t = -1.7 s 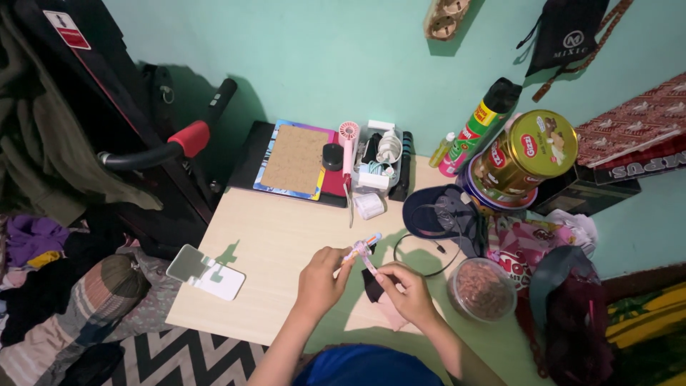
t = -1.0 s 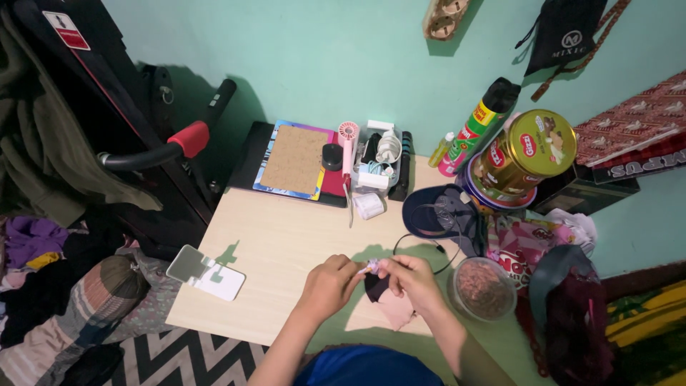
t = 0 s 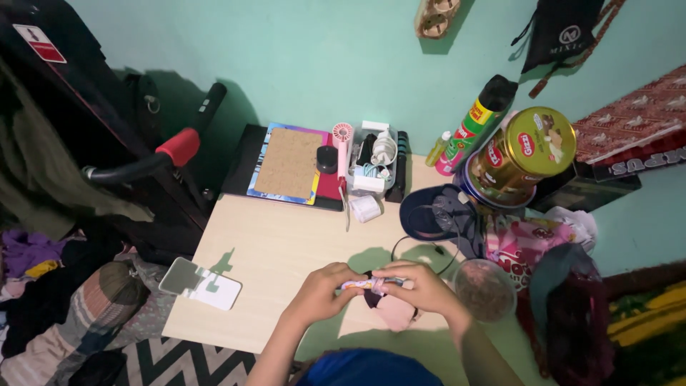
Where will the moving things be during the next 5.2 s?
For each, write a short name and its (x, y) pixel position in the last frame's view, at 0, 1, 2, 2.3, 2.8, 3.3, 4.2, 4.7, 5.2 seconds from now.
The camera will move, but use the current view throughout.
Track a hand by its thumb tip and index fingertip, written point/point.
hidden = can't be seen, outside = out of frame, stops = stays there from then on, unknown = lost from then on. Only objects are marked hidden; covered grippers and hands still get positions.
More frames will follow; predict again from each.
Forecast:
pink and purple patterned strap bundle: (373, 284) (374, 229) (370, 163) (367, 152) (360, 142) stops
left hand: (363, 290)/(367, 280) (362, 234)/(362, 223) (356, 192)/(357, 174) (357, 174)/(358, 168) (354, 158)/(354, 155) (352, 160)/(355, 149) (355, 158)/(353, 153) (352, 161)/(353, 154) (353, 165)/(355, 154)
right hand: (381, 288)/(372, 273) (389, 231)/(385, 222) (380, 147)/(380, 137) (374, 130)/(372, 125) (363, 121)/(366, 125) (358, 128)/(366, 135) (358, 128)/(361, 133) (355, 133)/(357, 133) (359, 130)/(366, 133)

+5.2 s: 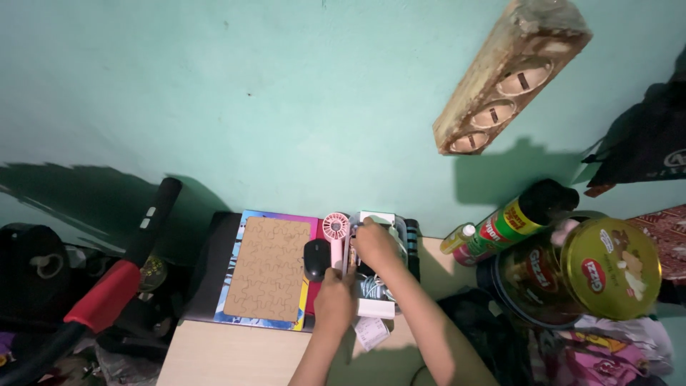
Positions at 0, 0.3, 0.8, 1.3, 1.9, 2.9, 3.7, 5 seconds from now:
left hand: (351, 285)/(353, 266) (349, 283)/(345, 262) (341, 310)/(338, 295) (345, 344)/(347, 326) outside/(368, 372) outside outside outside
right hand: (356, 238)/(365, 237) (354, 235)/(362, 243) (365, 253)/(362, 250) (373, 313)/(371, 311) (397, 371)/(392, 368) outside outside (471, 377)/(464, 358)

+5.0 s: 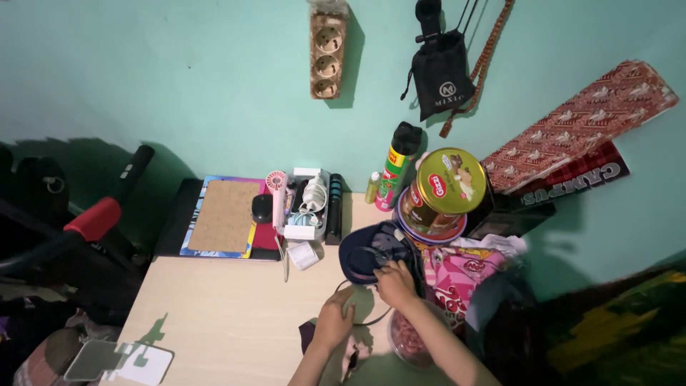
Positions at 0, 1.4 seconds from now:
dark gray strap: (381, 257) (356, 276)
right hand: (377, 283)/(374, 272) (358, 280)/(357, 273)

